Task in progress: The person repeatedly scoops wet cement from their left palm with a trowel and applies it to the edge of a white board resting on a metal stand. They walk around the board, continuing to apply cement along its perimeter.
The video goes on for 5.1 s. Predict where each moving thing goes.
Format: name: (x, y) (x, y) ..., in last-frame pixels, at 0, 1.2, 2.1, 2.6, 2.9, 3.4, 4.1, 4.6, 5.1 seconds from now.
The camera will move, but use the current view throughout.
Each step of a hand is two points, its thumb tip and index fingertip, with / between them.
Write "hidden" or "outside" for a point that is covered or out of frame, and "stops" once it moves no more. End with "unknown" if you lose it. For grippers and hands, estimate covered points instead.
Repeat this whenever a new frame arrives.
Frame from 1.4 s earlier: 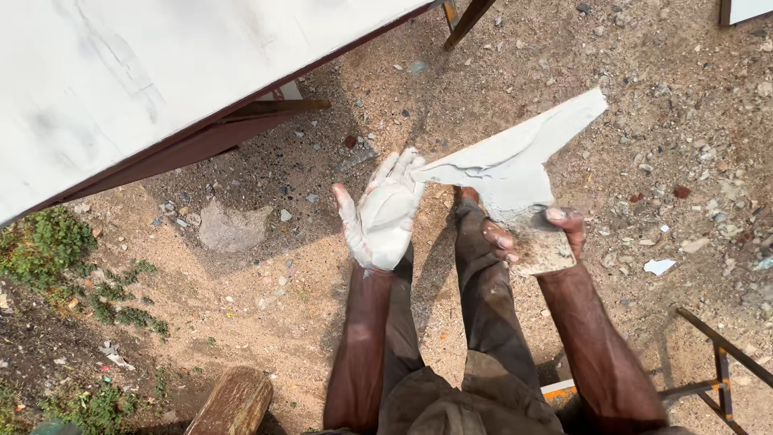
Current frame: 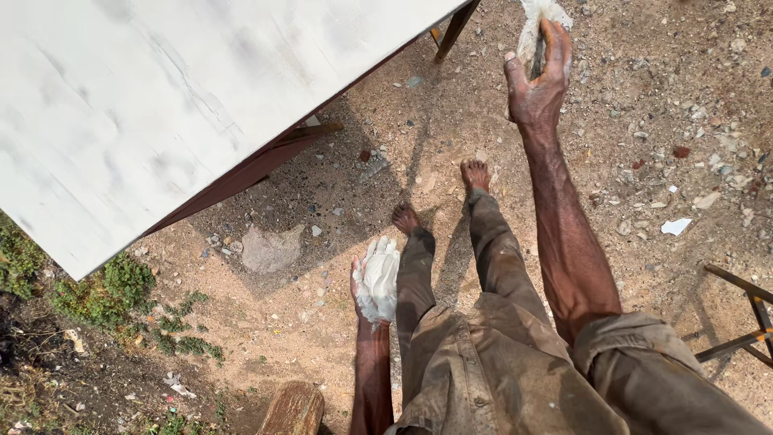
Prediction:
wide T-shaped trowel: (535, 30) outside hidden hidden outside hidden outside outside outside
lump of pale grey cement: (379, 278) outside hidden outside outside outside outside outside outside
left hand: (353, 259)/(376, 240) outside unknown
right hand: (514, 54)/(551, 15) outside unknown

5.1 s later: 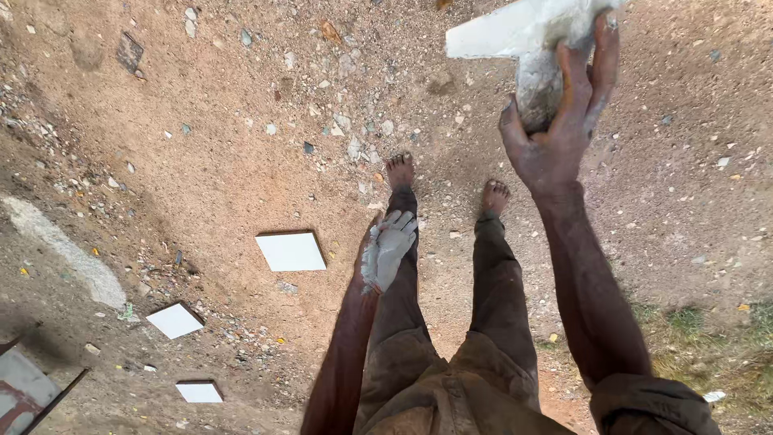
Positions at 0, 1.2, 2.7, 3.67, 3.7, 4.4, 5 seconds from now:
wide T-shaped trowel: (540, 51) (574, 6) (555, 8) (564, 20) (572, 15) (573, 11) (573, 2)
lump of pale grey cement: (390, 254) (423, 261) (434, 255) (434, 251) stops
left hand: (373, 223)/(398, 208) (412, 227)/(438, 221) (422, 222)/(445, 215) (420, 219)/(445, 212) (421, 219)/(445, 211) (426, 214)/(450, 206) (428, 211)/(450, 204)
right hand: (516, 97)/(569, 47) (545, 26)/outside (532, 32)/(582, 5) (527, 49)/(587, 22) (538, 48)/(604, 22) (546, 48)/(594, 5) (548, 35)/outside

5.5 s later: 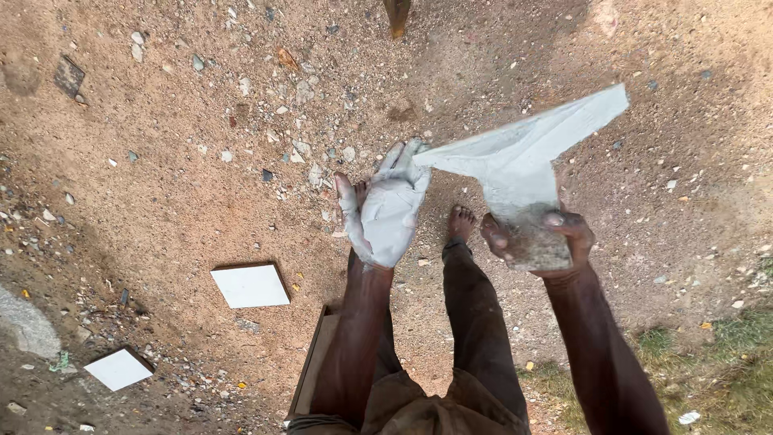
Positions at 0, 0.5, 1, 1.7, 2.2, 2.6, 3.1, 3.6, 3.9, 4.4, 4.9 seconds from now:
wide T-shaped trowel: (519, 175) (521, 185) outside (464, 250) (718, 339) outside outside outside outside outside outside
lump of pale grey cement: (389, 215) (403, 211) (385, 292) (341, 278) (614, 318) outside outside outside outside outside outside
left hand: (334, 184)/(398, 153) (341, 185)/(402, 139) (352, 265)/(385, 244) (261, 255)/(328, 195) (644, 260)/(710, 212) outside outside outside outside outside outside
right hand: (553, 222)/(498, 175) (535, 232)/(528, 169) (692, 47)/outside (524, 292)/(444, 247) (727, 429)/(708, 305) outside outside outside outside outside outside

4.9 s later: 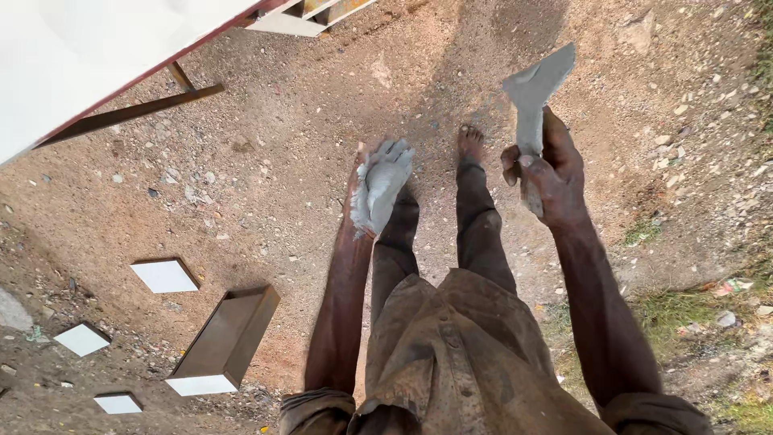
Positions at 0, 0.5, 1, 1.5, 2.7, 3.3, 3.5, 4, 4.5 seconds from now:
wide T-shaped trowel: (531, 106) outside outside outside outside outside outside outside outside
lump of pale grey cement: (384, 187) (391, 238) (393, 236) (401, 233) (401, 228) (406, 222) stops
left hand: (359, 151)/(392, 139) (374, 207)/(400, 200) (375, 206)/(402, 197) (385, 203)/(411, 194) (383, 198)/(410, 189) (389, 197)/(414, 184) stops
right hand: (525, 157)/(529, 105) outside outside outside outside outside (474, 8)/outside outside (484, 17)/outside

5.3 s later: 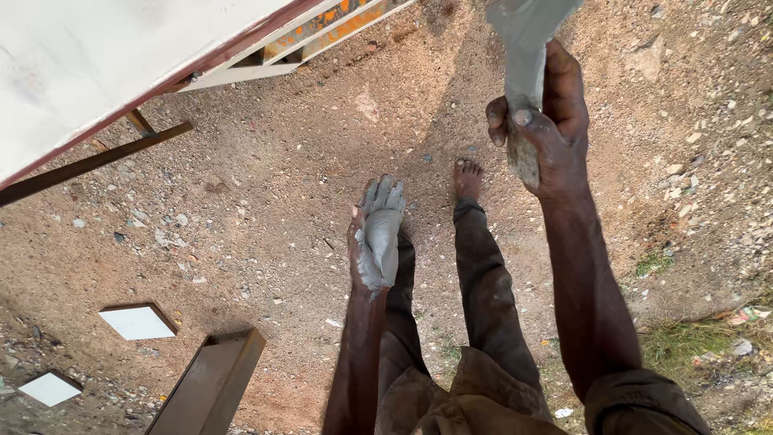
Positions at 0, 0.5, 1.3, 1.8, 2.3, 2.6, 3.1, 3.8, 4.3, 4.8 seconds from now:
wide T-shaped trowel: (525, 58) (436, 216) (453, 21) (705, 23) (616, 270) (761, 213) outside hidden outside outside
lump of pale grey cement: (382, 239) (394, 185) (349, 293) (349, 269) (492, 339) (569, 240) outside hidden outside outside
left hand: (354, 226)/(374, 180) (328, 167)/(388, 103) (316, 268)/(350, 243) (307, 239)/(352, 205) (371, 262)/(594, 224) (558, 203)/(624, 96) unknown
right hand: (514, 129)/(531, 61) (454, 272)/(447, 214) (425, 103)/(474, 17) (684, 87)/(700, 36) (694, 271)/(592, 229) outside/(740, 181) outside unknown

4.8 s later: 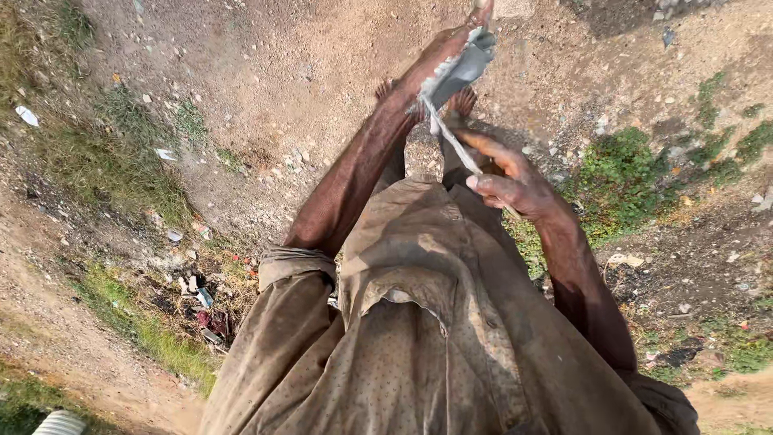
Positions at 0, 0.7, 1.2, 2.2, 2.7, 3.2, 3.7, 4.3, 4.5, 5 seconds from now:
wide T-shaped trowel: (457, 145) outside outside outside outside outside outside outside outside (516, 14)
lump of pale grey cement: (459, 73) (372, 179) (379, 184) (386, 175) (390, 171) (391, 170) (393, 168) (396, 166) (396, 167) (396, 92)
left hand: (469, 32)/(500, 25) (359, 149)/(381, 152) (369, 154)/(389, 156) (376, 145)/(395, 148) (381, 142)/(398, 145) (381, 141)/(399, 142) (384, 138)/(401, 139) (386, 138)/(405, 139) (386, 137)/(405, 139) (368, 67)/(401, 50)
right hand: (471, 187)/(462, 139) outside outside outside outside outside outside outside outside (529, 48)/(507, 21)

